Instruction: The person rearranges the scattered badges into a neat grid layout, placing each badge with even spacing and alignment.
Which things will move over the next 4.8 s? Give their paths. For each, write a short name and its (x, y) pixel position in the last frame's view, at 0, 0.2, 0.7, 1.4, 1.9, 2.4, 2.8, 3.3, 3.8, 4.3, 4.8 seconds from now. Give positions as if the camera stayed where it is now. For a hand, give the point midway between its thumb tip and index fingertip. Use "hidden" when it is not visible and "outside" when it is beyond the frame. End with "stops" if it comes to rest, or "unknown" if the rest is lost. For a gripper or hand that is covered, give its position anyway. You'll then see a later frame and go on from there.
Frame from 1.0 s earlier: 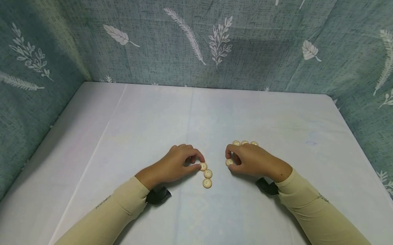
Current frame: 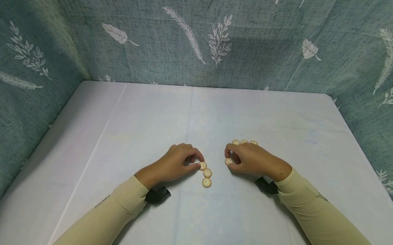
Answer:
round cream button badge: (228, 161) (228, 162) (230, 160) (244, 149) (252, 146) (256, 151) (256, 153) (248, 162) (249, 162) (248, 162) hidden
left hand: (197, 164) (197, 164) (196, 165) (197, 165) (196, 165) (198, 165) (197, 165) (189, 169) stops
right hand: (224, 161) (224, 161) (225, 160) (238, 150) (247, 148) (249, 152) (249, 154) (244, 161) (243, 162) (243, 162) (238, 160)

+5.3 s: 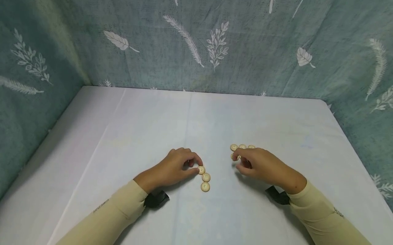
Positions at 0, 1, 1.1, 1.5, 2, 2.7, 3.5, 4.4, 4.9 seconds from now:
round cream button badge: (205, 186) (205, 186) (205, 186) (205, 186) (206, 187) (207, 189) (213, 192) (218, 192) (222, 190)
right hand: (230, 163) (214, 178) (211, 181) (208, 189) (206, 191) (206, 190) (211, 192) (214, 192) (218, 189)

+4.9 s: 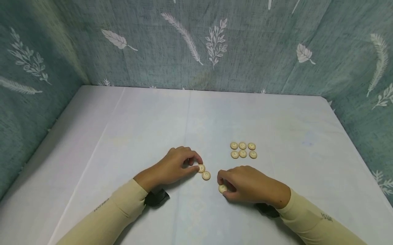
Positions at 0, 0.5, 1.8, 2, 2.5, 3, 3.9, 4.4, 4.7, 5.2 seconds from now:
round cream button badge: (223, 189) (229, 181) (231, 173) (230, 173) stops
right hand: (218, 188) (223, 181) (226, 174) (225, 173) stops

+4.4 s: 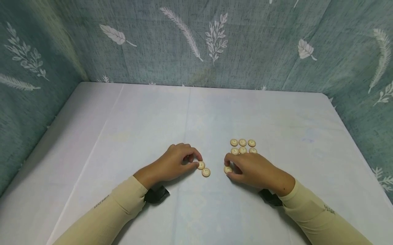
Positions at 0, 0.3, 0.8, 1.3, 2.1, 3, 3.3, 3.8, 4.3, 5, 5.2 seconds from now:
round cream button badge: (228, 169) (227, 169) (227, 169) (227, 169) (229, 169) (231, 169) (234, 166) (245, 162) (253, 161) stops
right hand: (222, 169) (222, 169) (222, 169) (222, 170) (224, 170) (226, 170) (230, 167) (240, 162) (248, 161) (234, 160) (223, 164)

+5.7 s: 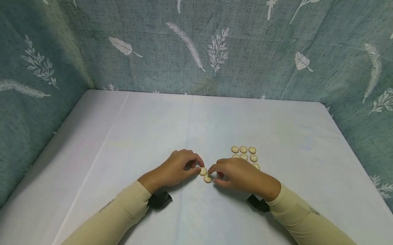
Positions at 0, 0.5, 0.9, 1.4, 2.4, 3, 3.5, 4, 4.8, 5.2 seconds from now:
round cream button badge: (208, 178) (208, 178) (208, 178) (208, 179) (211, 180) (216, 180) (221, 179) (224, 175) (226, 173) (226, 173)
right hand: (208, 177) (206, 178) (205, 178) (205, 179) (208, 179) (212, 179) (216, 178) (219, 175) stops

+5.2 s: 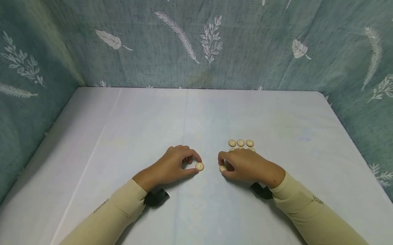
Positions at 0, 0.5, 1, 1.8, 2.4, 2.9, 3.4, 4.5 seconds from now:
round cream button badge: (223, 168) (223, 167) (223, 168) (224, 165) (229, 160) (239, 160) (242, 160) hidden
right hand: (217, 169) (217, 168) (217, 168) (217, 167) (225, 161) (233, 159) (237, 160) unknown

